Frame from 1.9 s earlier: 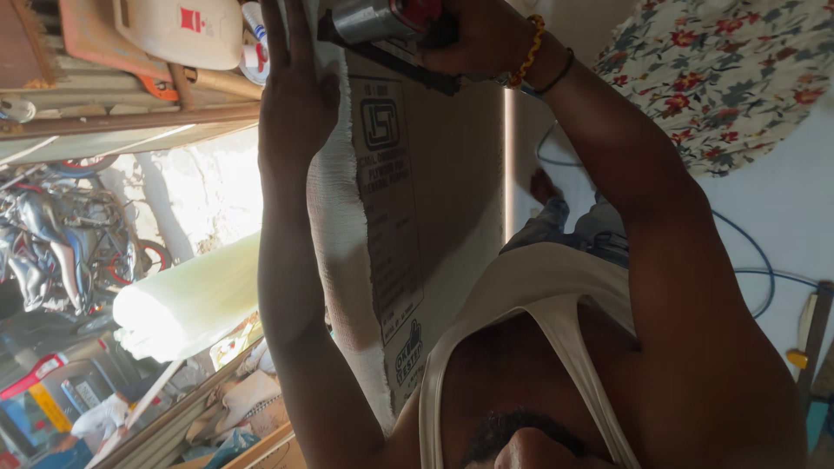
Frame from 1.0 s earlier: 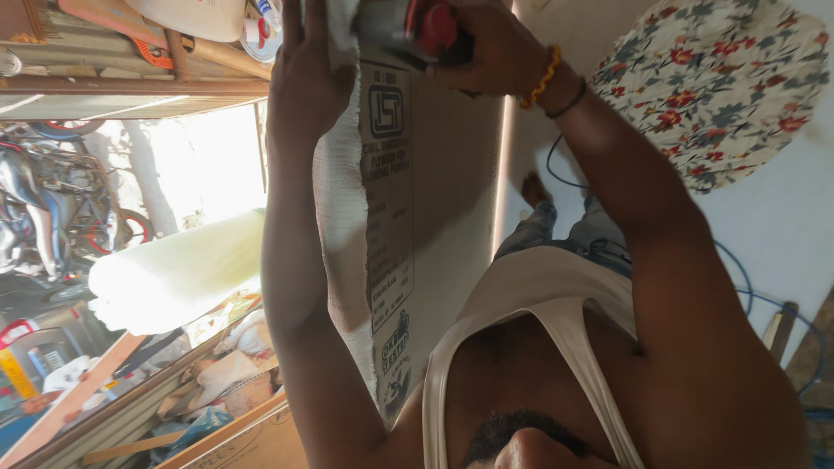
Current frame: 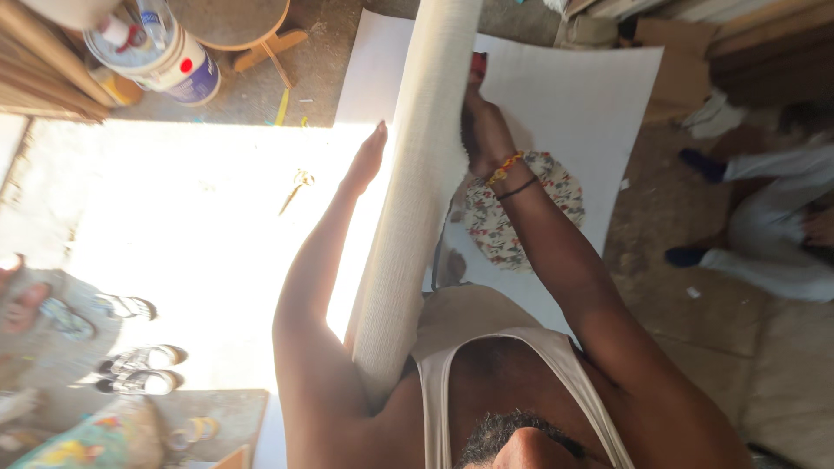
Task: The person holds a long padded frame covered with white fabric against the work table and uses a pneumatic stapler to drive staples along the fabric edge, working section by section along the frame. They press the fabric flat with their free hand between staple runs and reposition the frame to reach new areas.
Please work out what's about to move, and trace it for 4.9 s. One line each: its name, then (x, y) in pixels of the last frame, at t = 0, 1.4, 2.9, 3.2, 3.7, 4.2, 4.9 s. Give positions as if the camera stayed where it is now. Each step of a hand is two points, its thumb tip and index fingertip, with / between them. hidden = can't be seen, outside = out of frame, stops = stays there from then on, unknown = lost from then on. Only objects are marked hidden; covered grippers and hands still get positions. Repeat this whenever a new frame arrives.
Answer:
red and grey pneumatic stapler: (474, 89) (451, 94) (441, 82) (437, 79) (423, 83) (428, 119) (431, 104)
padded plywood frame covered with white fabric: (417, 195) hidden (376, 209) (367, 205) (369, 218) (391, 222) (408, 235)
right hand: (467, 81)/(439, 89) (438, 78)/(418, 92) (425, 81)/(402, 103) (422, 79)/(397, 102) (402, 85)/(382, 108) (419, 157)/(430, 122) (445, 144)/(447, 109)

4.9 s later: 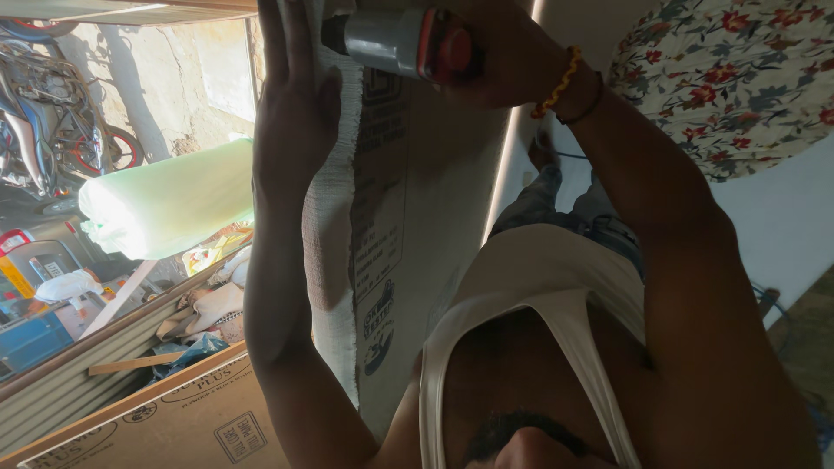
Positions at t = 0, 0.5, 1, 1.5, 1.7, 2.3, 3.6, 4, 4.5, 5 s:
red and grey pneumatic stapler: (410, 46) (429, 47) (443, 8) (441, 92) (477, 65) (491, 7) (472, 9) (476, 1) (464, 4) (449, 14)
padded plywood frame covered with white fabric: (378, 228) (386, 225) (382, 195) (403, 166) (448, 157) (429, 179) (393, 199) (397, 199) (403, 200) (402, 224)
left hand: (330, 83)/(284, 7) (334, 81)/(289, 3) (358, 44)/outside (321, 33)/outside (410, 102)/(439, 77) (372, 52)/outside (347, 32)/outside (349, 30)/outside (434, 60)/outside (371, 65)/(370, 3)
right hand: (441, 92)/(434, 44) (444, 97)/(447, 46) (419, 52)/(428, 62) (401, 22)/(396, 23) (440, 3)/outside outside/(454, 11) (446, 21)/(443, 38) (449, 13)/(444, 35) (404, 49)/(421, 34) (411, 69)/(414, 34)

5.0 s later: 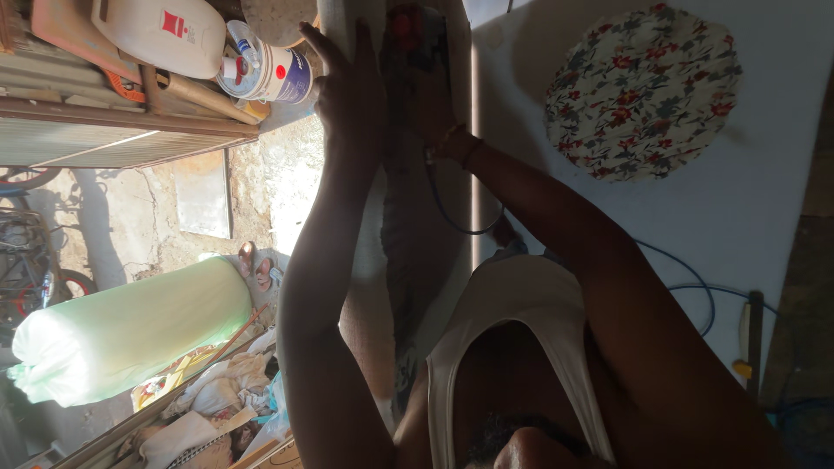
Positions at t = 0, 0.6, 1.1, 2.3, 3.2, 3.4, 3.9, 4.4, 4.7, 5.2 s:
red and grey pneumatic stapler: (417, 39) (422, 40) (415, 46) (437, 49) (431, 50) stops
padded plywood frame covered with white fabric: (397, 228) (406, 229) (412, 233) (418, 249) (412, 204) (397, 218) (391, 212) stops
left hand: (358, 75)/(357, 20) (335, 89)/(345, 33) (348, 83)/(354, 56) (355, 77)/(357, 24) (377, 100)/(410, 71) (352, 83)/(375, 41) (348, 70)/(344, 19) (382, 58)/outside (331, 42)/outside (389, 76)/(385, 20)
right hand: (391, 89)/(391, 59) (452, 77)/(444, 34) (443, 74)/(431, 44) (411, 74)/(416, 76) (404, 44)/(405, 68) (405, 52)/(401, 74) (410, 65)/(410, 89) (407, 66)/(408, 77) (403, 61)/(404, 86) (407, 63)/(408, 77)

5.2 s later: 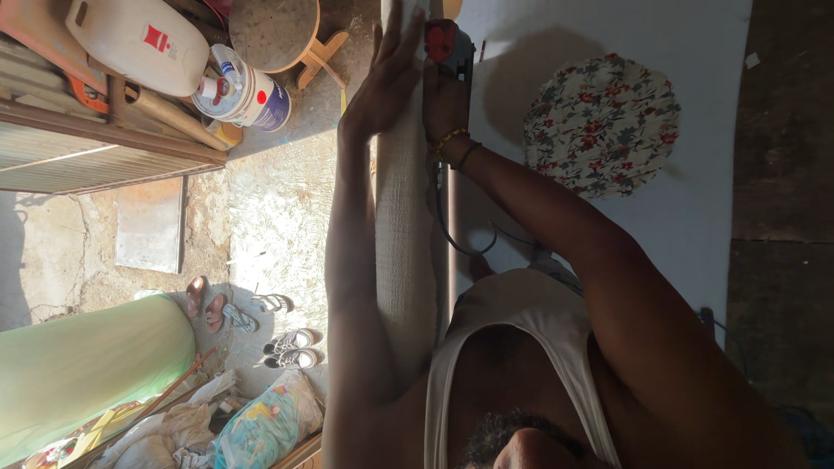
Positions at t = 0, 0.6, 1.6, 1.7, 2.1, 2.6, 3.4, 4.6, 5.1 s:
red and grey pneumatic stapler: (447, 52) (448, 55) (466, 71) (445, 64) (424, 73) (440, 68) (453, 78) (436, 76) (450, 78)
padded plywood frame covered with white fabric: (407, 195) (406, 200) (406, 218) (415, 216) (424, 222) (432, 226) (420, 240) (413, 233) (411, 232)
left hand: (423, 56)/(427, 2) (417, 23)/outside (364, 92)/(386, 47) (365, 93)/(386, 48) (366, 97)/(387, 63) (369, 102)/(368, 38) (367, 101)/(357, 39) (414, 42)/outside (355, 24)/outside
right hand: (427, 59)/(421, 78) (426, 58)/(420, 87) (472, 106)/(475, 64) (466, 102)/(466, 69) (452, 105)/(446, 83) (462, 104)/(461, 82) (447, 112)/(460, 80) (416, 68)/(407, 81) (418, 64)/(421, 90)

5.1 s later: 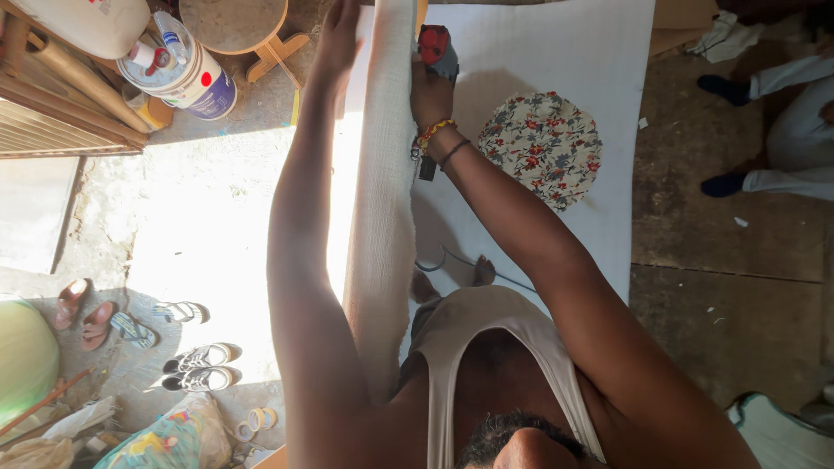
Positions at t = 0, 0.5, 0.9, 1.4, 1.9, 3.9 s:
red and grey pneumatic stapler: (437, 59) (433, 59) (428, 64) (418, 68) (409, 68) hidden
padded plywood frame covered with white fabric: (384, 202) (384, 198) (375, 204) (367, 196) (360, 195) (390, 238)
left hand: outside (374, 38)/(387, 15) (389, 42)/outside (387, 20)/outside (357, 7)/outside (350, 91)/(346, 28)
right hand: (412, 36)/(406, 68) (417, 43)/(398, 74) (409, 57)/(397, 89) (401, 64)/(385, 96) (390, 68)/(381, 105) unknown

